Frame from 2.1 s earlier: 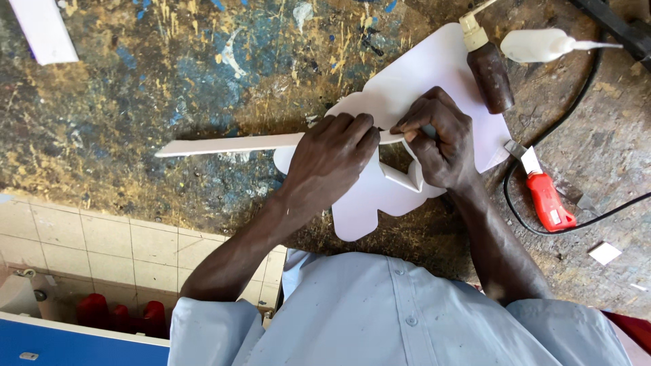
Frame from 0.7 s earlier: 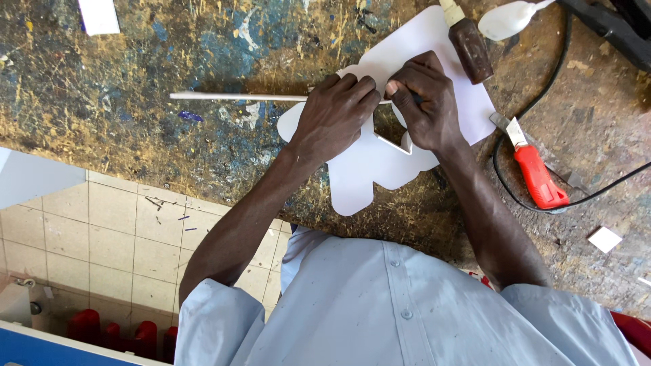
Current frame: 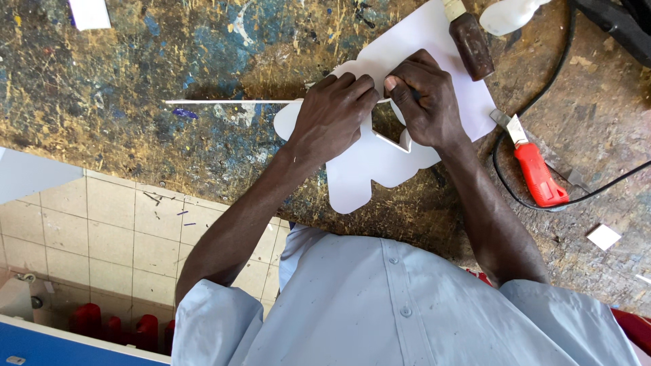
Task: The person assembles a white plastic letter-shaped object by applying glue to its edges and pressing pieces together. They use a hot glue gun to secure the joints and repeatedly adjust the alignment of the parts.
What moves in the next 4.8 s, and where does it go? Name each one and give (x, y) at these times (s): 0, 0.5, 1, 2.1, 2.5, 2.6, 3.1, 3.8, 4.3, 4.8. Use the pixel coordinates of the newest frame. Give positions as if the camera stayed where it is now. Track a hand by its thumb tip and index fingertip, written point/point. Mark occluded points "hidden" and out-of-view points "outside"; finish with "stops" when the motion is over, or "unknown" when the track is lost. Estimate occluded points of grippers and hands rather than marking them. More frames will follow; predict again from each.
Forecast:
long white plastic strip: (287, 102) (285, 88) (284, 71) (293, 51) (304, 44) (318, 38) (329, 35) (333, 34) (344, 39) (348, 36)
left hand: (353, 108)/(366, 100) (360, 98)/(369, 92) (365, 89)/(367, 91) (361, 92)/(373, 89) (359, 90)/(370, 87) (363, 86)/(374, 82) (373, 90)/(378, 88) (365, 86)/(376, 86) (356, 83)/(372, 70) (356, 83)/(379, 73)

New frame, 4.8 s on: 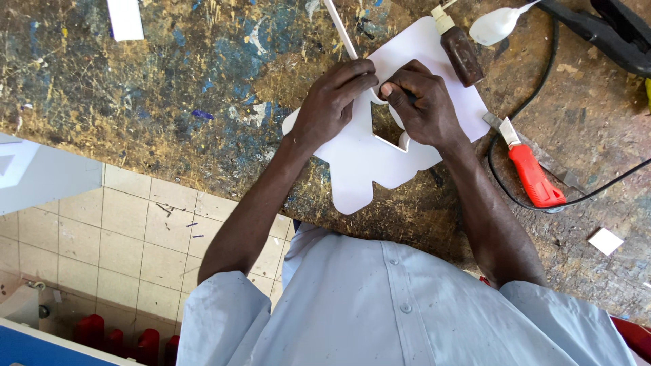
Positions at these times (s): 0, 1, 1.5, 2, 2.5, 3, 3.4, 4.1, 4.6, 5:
long white plastic strip: (348, 46) (348, 48) (346, 49) (363, 50) (365, 42) (363, 39) (356, 43) (355, 51) stops
white glue bottle with nozzle: (494, 25) (494, 25) (494, 25) (494, 25) (494, 25) (460, 55) (447, 97) (431, 85) (429, 86) (454, 78)
left hand: (356, 89)/(376, 79) (365, 94)/(378, 81) (358, 95)/(377, 81) (361, 93)/(381, 88) (365, 95)/(383, 85) (362, 89)/(384, 80) (356, 91)/(382, 89) (354, 96)/(379, 100) stops
right hand: (383, 87)/(392, 103) (401, 79)/(386, 90) (395, 85)/(383, 93) (394, 96)/(384, 102) (487, 43)/(547, 1) (446, 51)/(488, 27) (434, 74)/(448, 73) (418, 68)/(429, 76) (417, 70)/(430, 80) (438, 69)/(452, 61)

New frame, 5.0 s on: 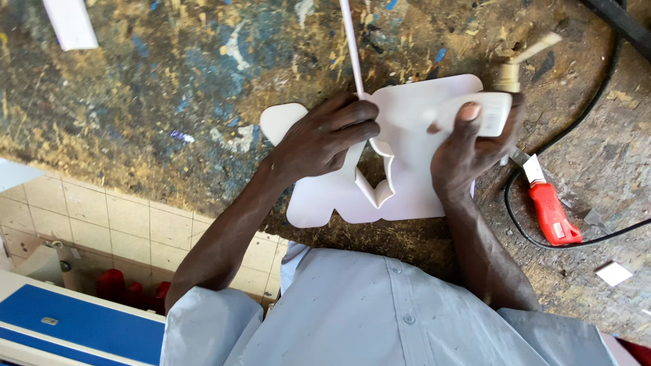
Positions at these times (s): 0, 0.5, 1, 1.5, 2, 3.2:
white plastic letter-shaped panel: (381, 153) (374, 170) (376, 175) (376, 174) (379, 186) (385, 188)
long white plastic strip: (357, 71) (354, 77) (355, 78) (359, 82) (360, 100) (374, 108)
white glue bottle with nozzle: (475, 114) (455, 51) (462, 42) stops
left hand: (355, 124)/(381, 131) (359, 129)/(372, 137) (360, 132)/(376, 137) (356, 130)/(386, 132) (362, 137)/(367, 139) (378, 152)/(366, 151)
right hand: (457, 106)/(476, 93) (434, 57)/(467, 42) (414, 146)/(419, 135) (379, 160)/(382, 163) (380, 159)/(391, 171) (380, 155)/(394, 170)

